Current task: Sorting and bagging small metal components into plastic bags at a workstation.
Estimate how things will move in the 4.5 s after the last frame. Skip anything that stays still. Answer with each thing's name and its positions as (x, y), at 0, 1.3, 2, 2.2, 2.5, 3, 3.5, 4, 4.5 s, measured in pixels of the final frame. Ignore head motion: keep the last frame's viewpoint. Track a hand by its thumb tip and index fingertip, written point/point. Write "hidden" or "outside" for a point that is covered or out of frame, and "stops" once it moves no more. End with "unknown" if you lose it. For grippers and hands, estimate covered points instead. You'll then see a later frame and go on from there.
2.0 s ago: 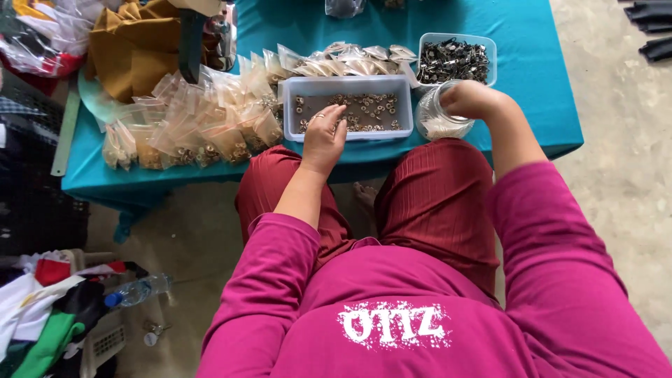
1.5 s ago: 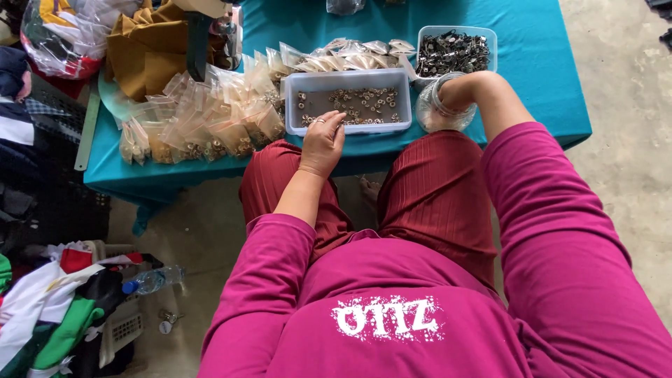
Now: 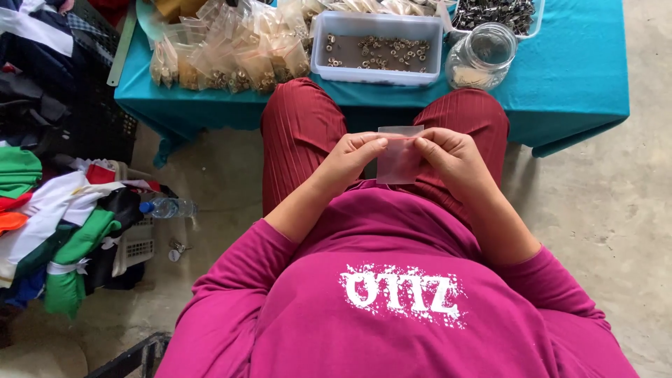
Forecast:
small clear zip bag: (398, 154) (387, 158) (390, 168) (381, 140) (378, 133) (367, 118) (360, 92) (335, 23) (337, 25)
left hand: (390, 137)/(406, 134) (383, 150)/(396, 153) (394, 184)/(408, 173) (392, 148)/(403, 135) (381, 140)/(395, 123) (368, 128)/(386, 108) (363, 87)/(379, 73) (335, 2)/outside (342, 8)/outside
right hand: (412, 142)/(403, 147) (400, 162)/(395, 155) (393, 170)/(384, 183) (403, 121)/(394, 117) (365, 49)/(359, 44) (328, 57)/(329, 51) (384, 65)/(384, 64) (389, 66)/(389, 63) (365, 60)/(385, 73)

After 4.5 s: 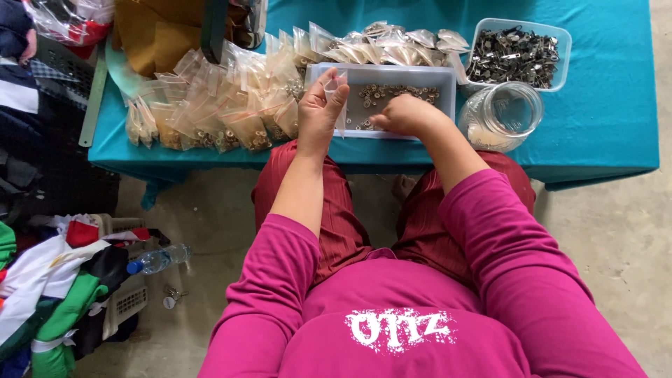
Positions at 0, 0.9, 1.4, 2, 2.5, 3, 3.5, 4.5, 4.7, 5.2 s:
small clear zip bag: (338, 101) (345, 104) (353, 95) (371, 100) (381, 105) stops
left hand: (345, 88)/(335, 68) (354, 91)/(344, 71) (370, 101)/(354, 73) (384, 111)/(372, 81) (391, 118)/(383, 88) stops
right hand: (368, 121)/(390, 129) (388, 132)/(403, 112) (407, 125)/(398, 127) (403, 103)/(399, 89) (402, 102)/(398, 85) (398, 106)/(392, 89) (398, 106)/(389, 87) (394, 107)/(390, 84) (399, 105)/(390, 86) (398, 100)/(388, 88)

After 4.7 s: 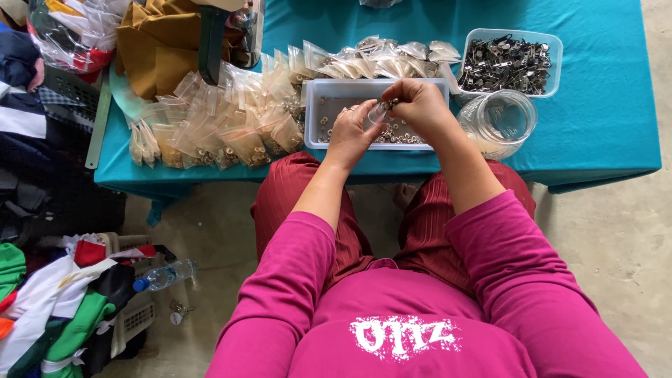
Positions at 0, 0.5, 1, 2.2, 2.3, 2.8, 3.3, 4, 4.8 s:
small clear zip bag: (375, 116) (374, 115) (374, 115) (357, 101) (358, 101) (359, 103) (360, 104) (368, 111) (370, 112)
left hand: (386, 125)/(377, 100) (386, 126)/(377, 100) (385, 125)/(376, 100) (373, 106)/(359, 84) (373, 107)/(359, 84) (375, 109)/(361, 86) (375, 110)/(362, 88) (381, 121)/(369, 93) (382, 119)/(372, 96)
right hand: (391, 113)/(382, 95) (391, 109)/(380, 98) (389, 105)/(377, 99) (380, 138)/(400, 123) (380, 139)/(402, 126) (393, 139)/(388, 132) (395, 110)/(394, 97) (398, 110)/(392, 92) (386, 112)/(377, 97)

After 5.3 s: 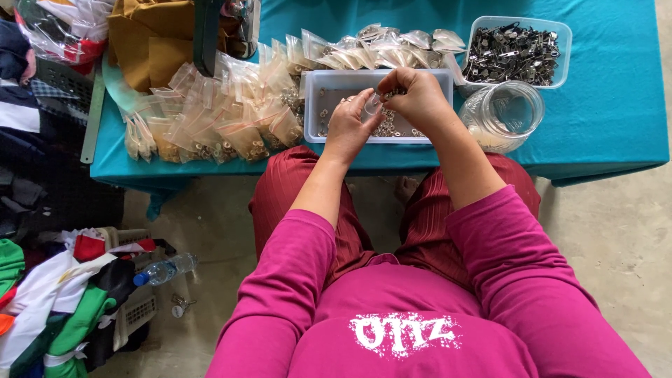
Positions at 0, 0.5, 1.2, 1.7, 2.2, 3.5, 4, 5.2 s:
small clear zip bag: (372, 106) (372, 106) (372, 108) (371, 108) (360, 98) (369, 106) (372, 109) (362, 98)
handful of small metal rings: hidden hidden hidden hidden hidden (403, 98) (386, 98) hidden
left hand: (382, 113)/(373, 90) (384, 115)/(373, 91) (383, 114)/(373, 90) (383, 119)/(373, 91) (376, 104)/(360, 81) (381, 116)/(370, 88) (384, 120)/(375, 92) (378, 107)/(364, 79)
right hand: (385, 104)/(379, 90) (386, 100)/(378, 91) (387, 101)/(375, 92) (384, 95)/(368, 83) (377, 138)/(375, 109) (403, 96)/(398, 83) (389, 101)/(383, 84) (404, 98)/(389, 92)

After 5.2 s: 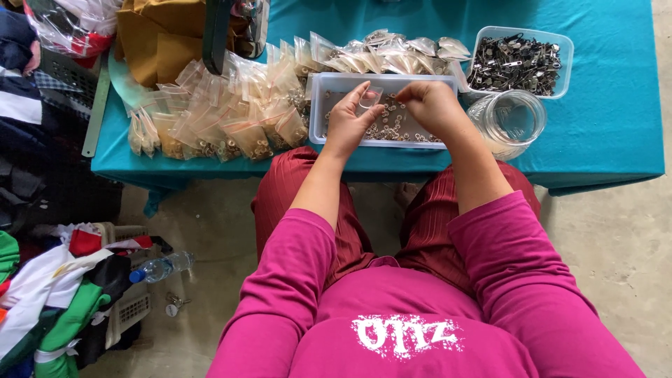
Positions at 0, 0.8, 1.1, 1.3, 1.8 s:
small clear zip bag: (369, 100) (393, 102) (409, 91) (430, 15) hidden
left hand: (384, 109)/(371, 82) (395, 122)/(402, 113) (394, 119)/(401, 106) (376, 98)/(376, 82) (384, 101)/(382, 85)
right hand: (410, 101)/(396, 95) (395, 98)/(399, 62) (426, 77)/(424, 75) (447, 3)/(450, 4) (454, 36)/(447, 28)

